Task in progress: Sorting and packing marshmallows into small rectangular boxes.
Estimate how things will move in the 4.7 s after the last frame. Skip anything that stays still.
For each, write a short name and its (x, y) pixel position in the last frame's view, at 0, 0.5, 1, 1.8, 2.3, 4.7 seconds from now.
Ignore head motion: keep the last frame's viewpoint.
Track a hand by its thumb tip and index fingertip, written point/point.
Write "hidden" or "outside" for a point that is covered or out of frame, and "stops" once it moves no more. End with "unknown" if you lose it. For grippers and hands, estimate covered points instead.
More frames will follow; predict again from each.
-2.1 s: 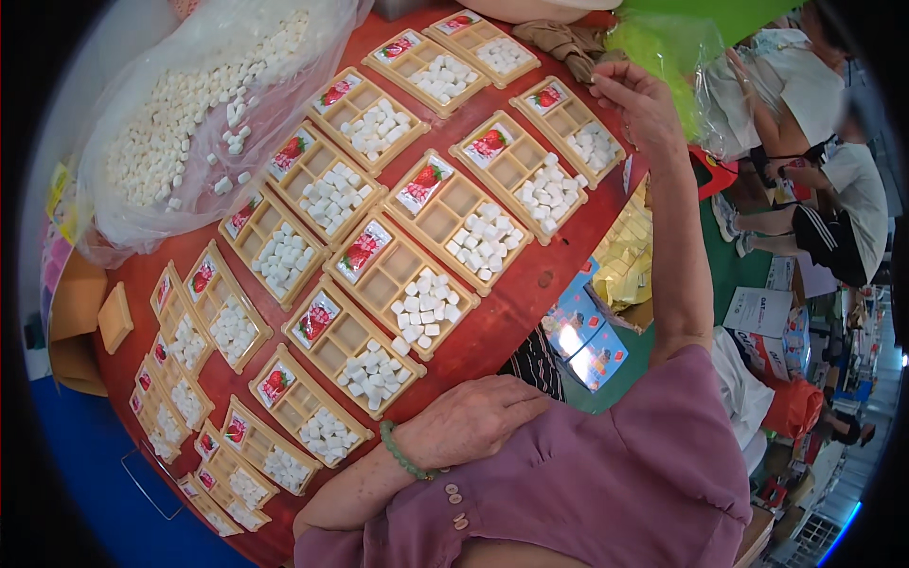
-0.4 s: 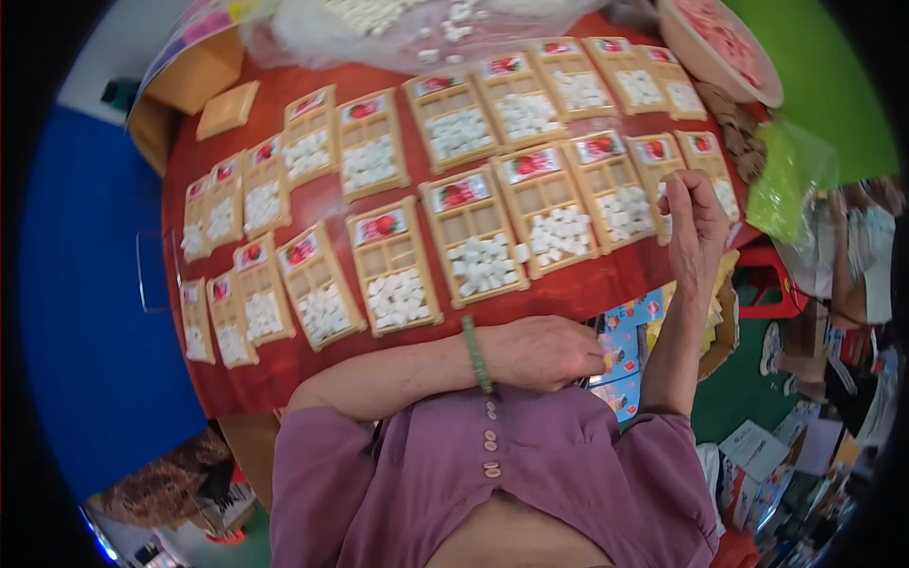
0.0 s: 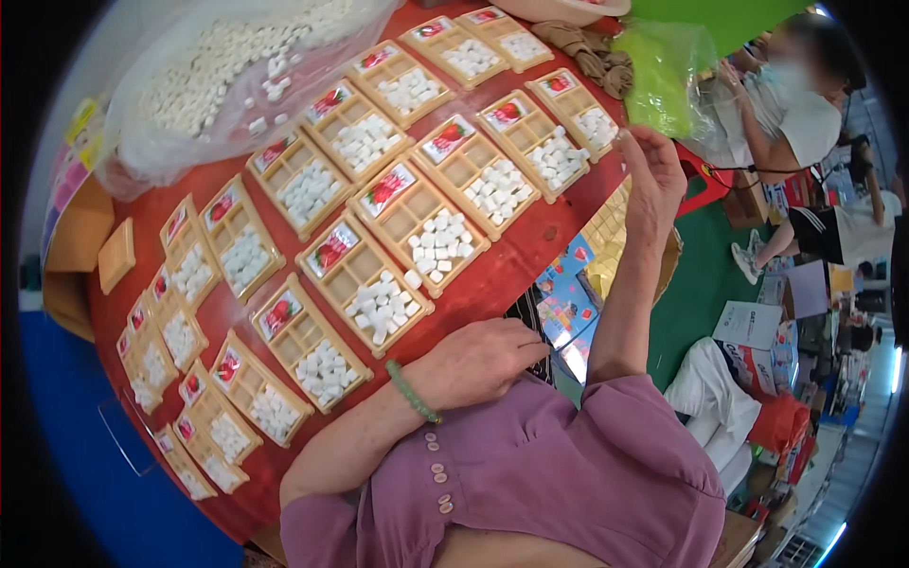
right hand: (625, 137)/(628, 125) (624, 132)/(627, 128) (611, 129)/(614, 125) (581, 160)/(603, 118) (582, 166)/(601, 129) (608, 150)/(610, 144)

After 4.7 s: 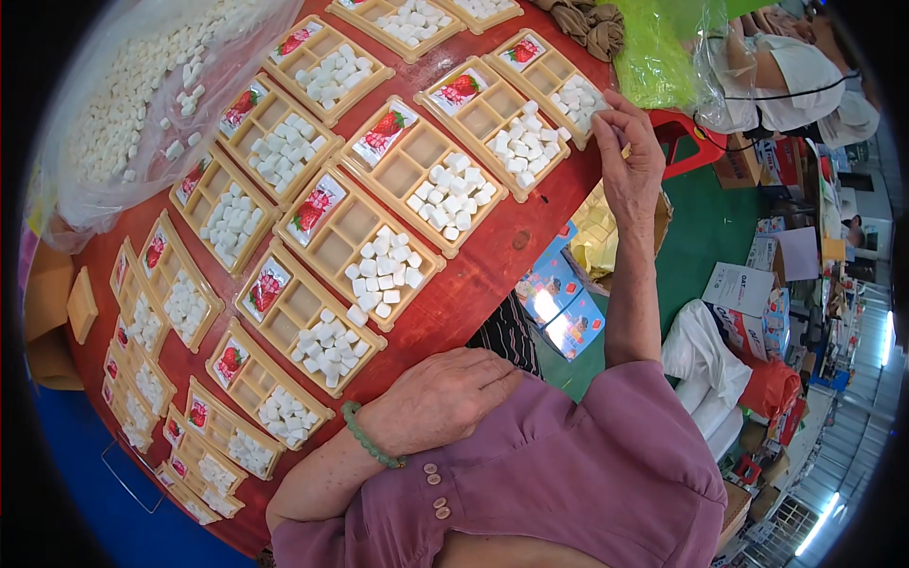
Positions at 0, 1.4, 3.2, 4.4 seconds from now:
right hand: (592, 122)/(595, 114) (588, 115)/(592, 97) (529, 166)/(531, 102) (503, 210)/(508, 133)

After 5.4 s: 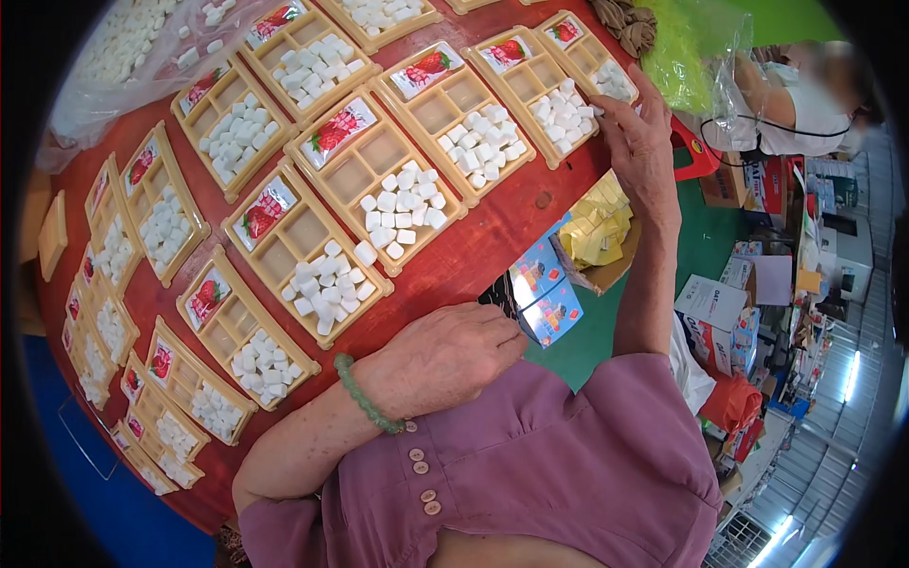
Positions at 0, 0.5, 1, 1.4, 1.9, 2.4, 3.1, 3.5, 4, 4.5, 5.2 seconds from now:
right hand: (608, 117)/(596, 97) (609, 128)/(612, 113) (594, 130)/(592, 112) (602, 148)/(595, 122) (611, 138)/(605, 115) (593, 105)/(580, 84) (596, 118)/(575, 87) (597, 125)/(589, 102) (577, 120)/(577, 109) (592, 130)/(587, 119) (566, 146)/(556, 125)

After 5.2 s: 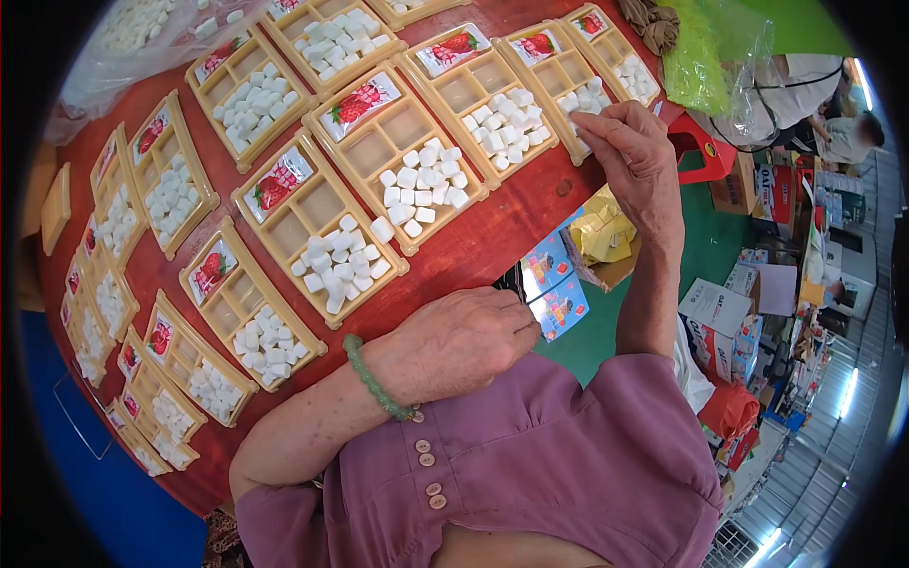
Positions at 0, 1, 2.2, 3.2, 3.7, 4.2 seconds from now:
left hand: (502, 354)/(529, 329) (510, 348)/(512, 342) (515, 343)/(515, 340) stops
right hand: (588, 137)/(579, 115) (589, 122)/(585, 102) (554, 124)/(548, 100) (553, 132)/(555, 120) (554, 140)/(554, 127) (540, 166)/(539, 148)

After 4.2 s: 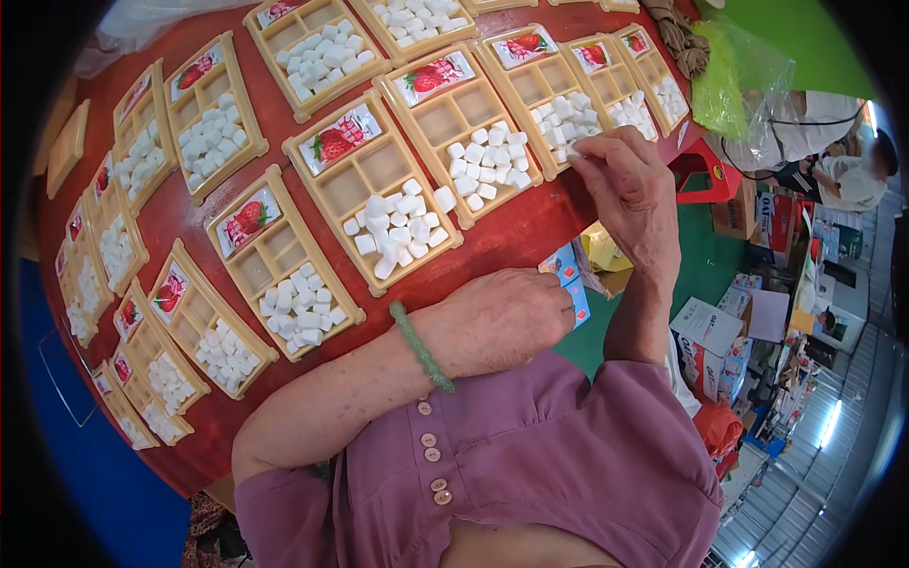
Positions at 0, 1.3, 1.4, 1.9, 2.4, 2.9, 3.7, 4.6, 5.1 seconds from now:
small bunch of white marshmallows: hidden hidden hidden hidden hidden hidden hidden (608, 113) (583, 116)
right hand: (584, 164)/(586, 147) (585, 149)/(581, 127) (584, 143)/(579, 125) (594, 135)/(591, 127) (587, 129)/(590, 122) (575, 120)/(586, 117) (583, 139)/(586, 125) (599, 114)/(597, 99) (570, 119)/(577, 103)

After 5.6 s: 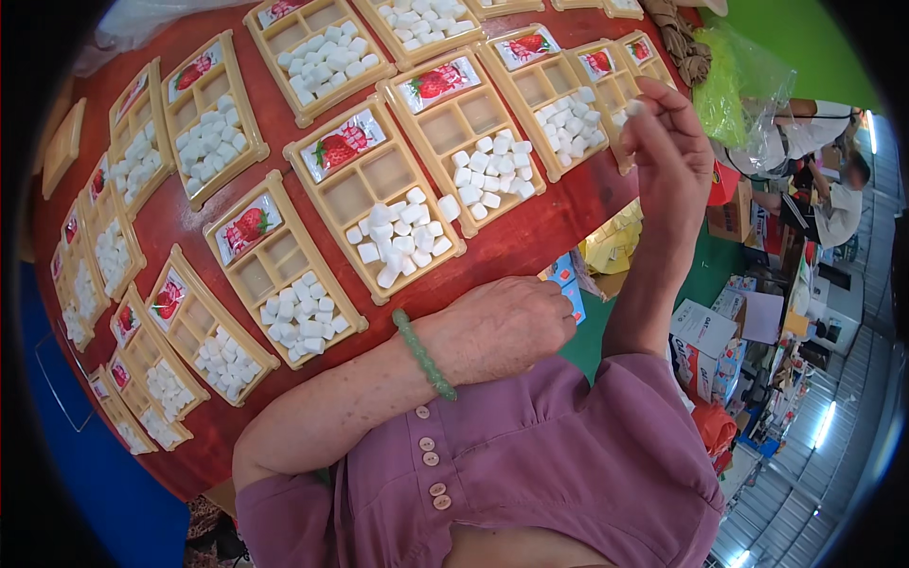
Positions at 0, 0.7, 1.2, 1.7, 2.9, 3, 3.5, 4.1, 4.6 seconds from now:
small bunch of white marshmallows: (635, 109) (592, 135) (648, 133) (622, 116) (642, 126) (622, 187) (508, 322) (535, 324) (539, 334)
white marshmallow: hidden hidden hidden hidden hidden hidden hidden (616, 153) (595, 121)
left hand: (544, 340)/(545, 336) (543, 340)/(544, 335) (543, 341)/(544, 336) (540, 342)/(547, 335) (566, 338)/(577, 317) (574, 254)/(598, 273) (523, 245)/(584, 286) (559, 291)/(586, 305) (577, 303)/(589, 320)
right hand: (642, 113)/(636, 83) (576, 139)/(582, 120) (675, 119)/(652, 100) (600, 105)/(595, 101) (655, 129)/(642, 122) (628, 184)/(614, 175) (538, 340)/(523, 319) (590, 159)/(607, 135) (595, 135)/(588, 107)

